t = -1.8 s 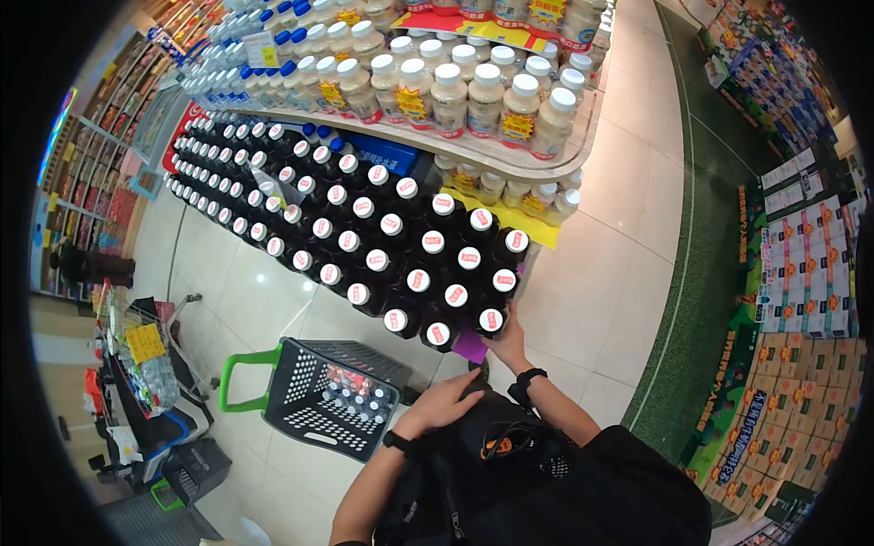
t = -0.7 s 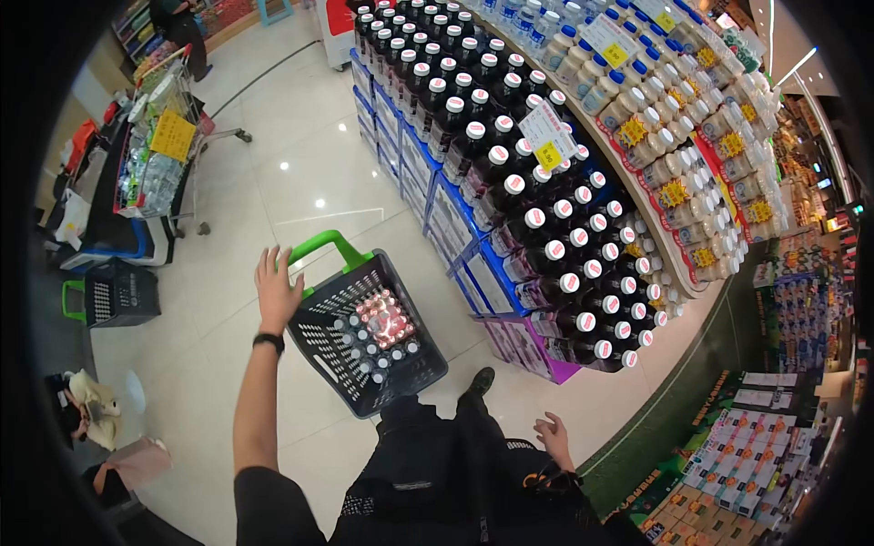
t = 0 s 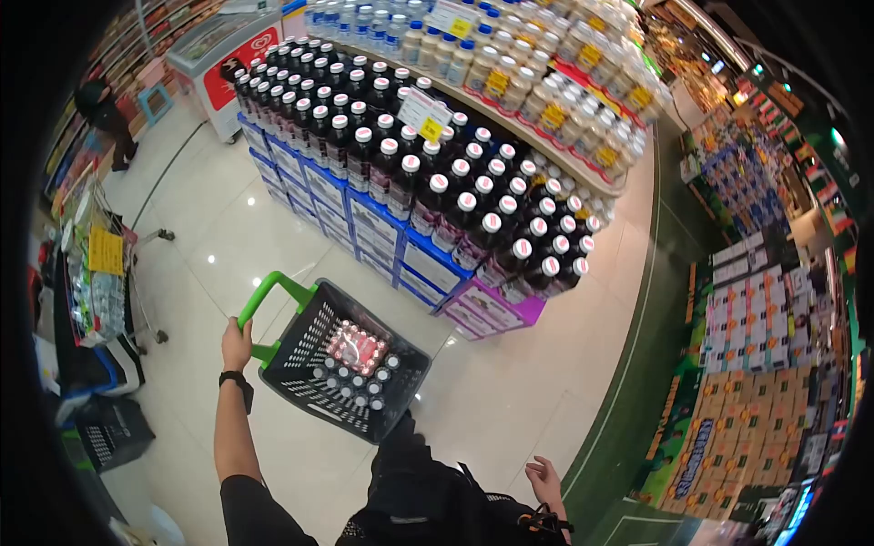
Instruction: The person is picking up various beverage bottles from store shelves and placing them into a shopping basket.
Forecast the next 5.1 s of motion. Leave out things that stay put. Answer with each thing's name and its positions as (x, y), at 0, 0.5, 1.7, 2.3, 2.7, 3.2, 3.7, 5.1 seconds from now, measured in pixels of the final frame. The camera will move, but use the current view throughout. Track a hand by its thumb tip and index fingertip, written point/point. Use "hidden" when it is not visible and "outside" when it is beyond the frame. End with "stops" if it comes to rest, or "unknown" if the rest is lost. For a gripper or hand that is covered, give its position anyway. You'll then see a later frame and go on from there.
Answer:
gray shopping basket with green handle: (341, 360) (345, 365) (347, 350) (344, 331) (325, 308) (278, 283) (255, 251) (225, 165)
left hand: (248, 319)/(239, 322) (246, 341)/(236, 341) (168, 302)/(173, 285) (217, 244)/(234, 242) (188, 186)/(192, 189) (154, 187)/(156, 192) (171, 137)/(172, 145) (207, 77)/(208, 82)
right hand: (527, 469)/(534, 457) (515, 499)/(523, 487) (231, 286)/(240, 282) (230, 253)/(248, 251) (224, 230)/(229, 238) (188, 205)/(202, 210) (182, 171)/(193, 178) (200, 86)/(208, 92)

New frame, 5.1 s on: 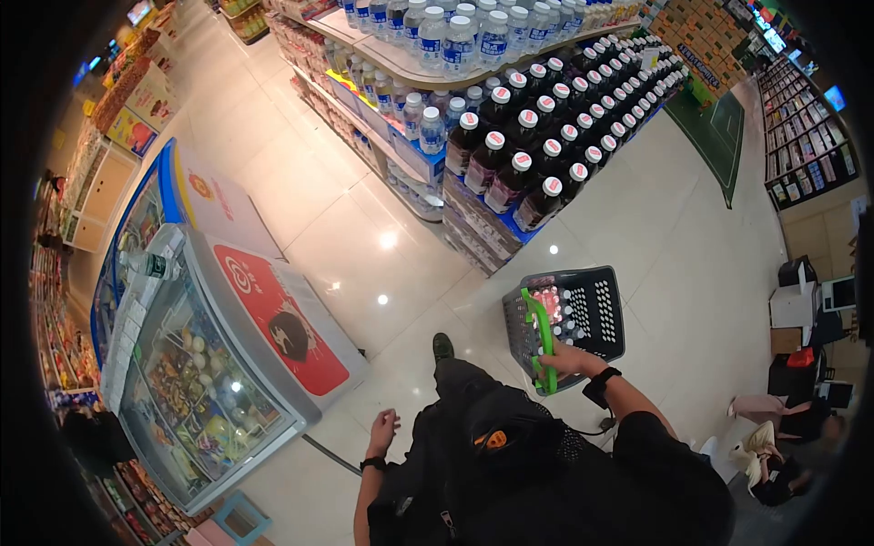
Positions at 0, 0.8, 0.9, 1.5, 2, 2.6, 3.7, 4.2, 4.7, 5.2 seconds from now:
gray shopping basket with green handle: (564, 325) (482, 293) (471, 295) (468, 244) (458, 200) (413, 167) (333, 120) (316, 94) (294, 98) (285, 81)
left hand: (393, 408)/(394, 407) (316, 252)/(320, 256) (307, 246)/(311, 250) (277, 204)/(279, 209) (350, 69)/(356, 72) (358, 131)/(368, 134) (302, 90)/(306, 93) (288, 72)/(291, 74) (269, 73)/(274, 74) (272, 57)/(275, 59)
right hand: (540, 359)/(539, 341) (446, 328)/(467, 320) (435, 325)/(457, 316) (450, 242)/(450, 267) (422, 184)/(430, 195) (348, 144)/(350, 154) (287, 99)/(291, 104) (277, 81)/(279, 88) (260, 76)/(260, 86) (260, 55)/(263, 62)

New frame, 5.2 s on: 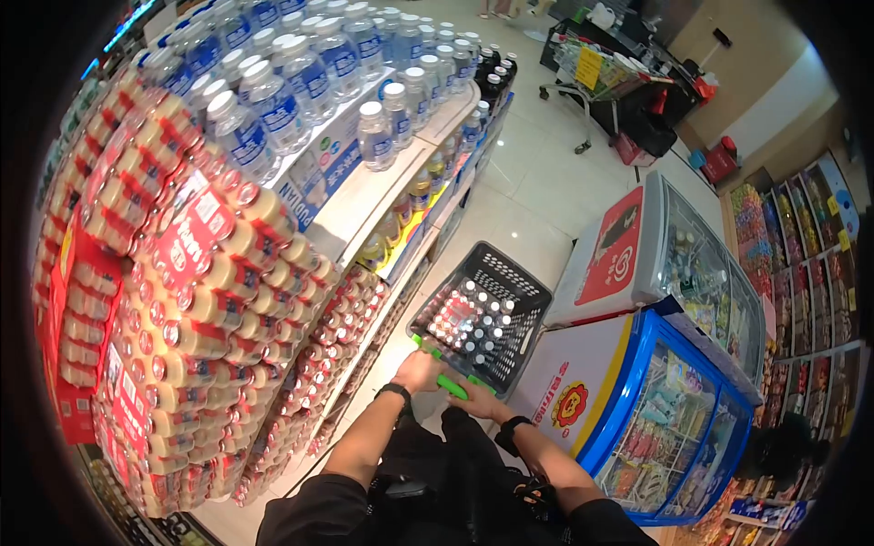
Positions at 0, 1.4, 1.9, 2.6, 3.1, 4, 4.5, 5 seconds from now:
gray shopping basket with green handle: (479, 319) (422, 423) (429, 432) (440, 442) (437, 451) (425, 420) stops
left hand: (435, 377)/(439, 369) (368, 484)/(370, 488) (368, 503)/(372, 511) (389, 512)/(392, 521) (409, 526)/(412, 532) (525, 433)/(529, 431) (553, 384)/(563, 383) (540, 381)/(552, 384)
right hand: (447, 395)/(455, 386) (486, 446)/(484, 434) (491, 397)/(485, 389) (521, 366)/(513, 359) (511, 396)/(502, 387) (479, 366)/(467, 365) (486, 390)/(481, 389) (479, 388)/(468, 390)

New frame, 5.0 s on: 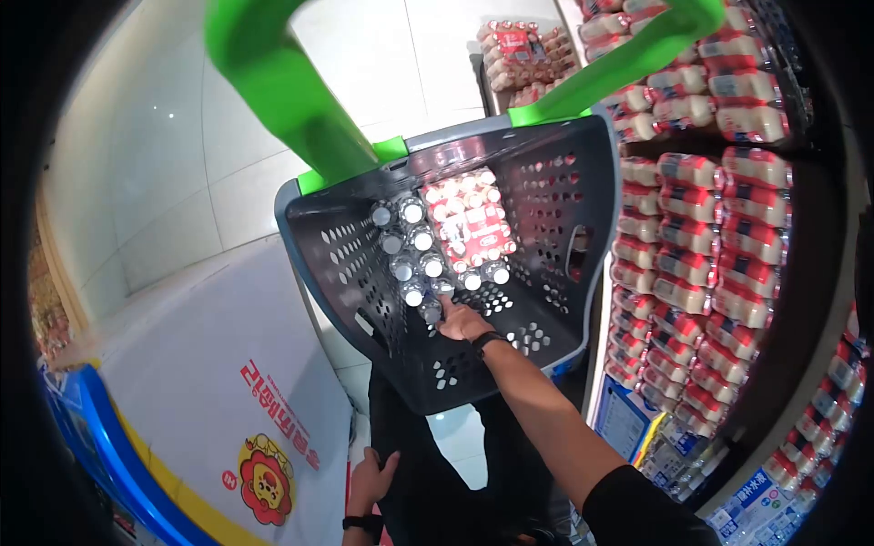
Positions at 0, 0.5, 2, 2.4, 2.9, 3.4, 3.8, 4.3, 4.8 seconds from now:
clear bottle with white cap and blue label: (433, 310) (427, 310) hidden hidden (788, 497) (790, 481) (788, 483) (783, 495) hidden
right hand: (438, 321)/(443, 295) (424, 318)/(424, 304) unknown

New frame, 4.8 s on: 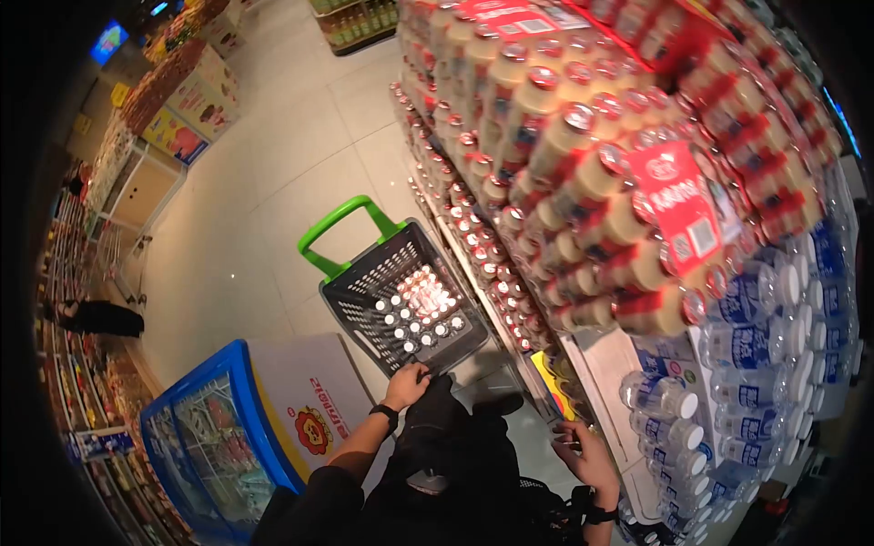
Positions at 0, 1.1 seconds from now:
left hand: (428, 373)/(423, 367) (425, 334)/(422, 331)
right hand: (555, 443)/(561, 427) (474, 367)/(475, 361)

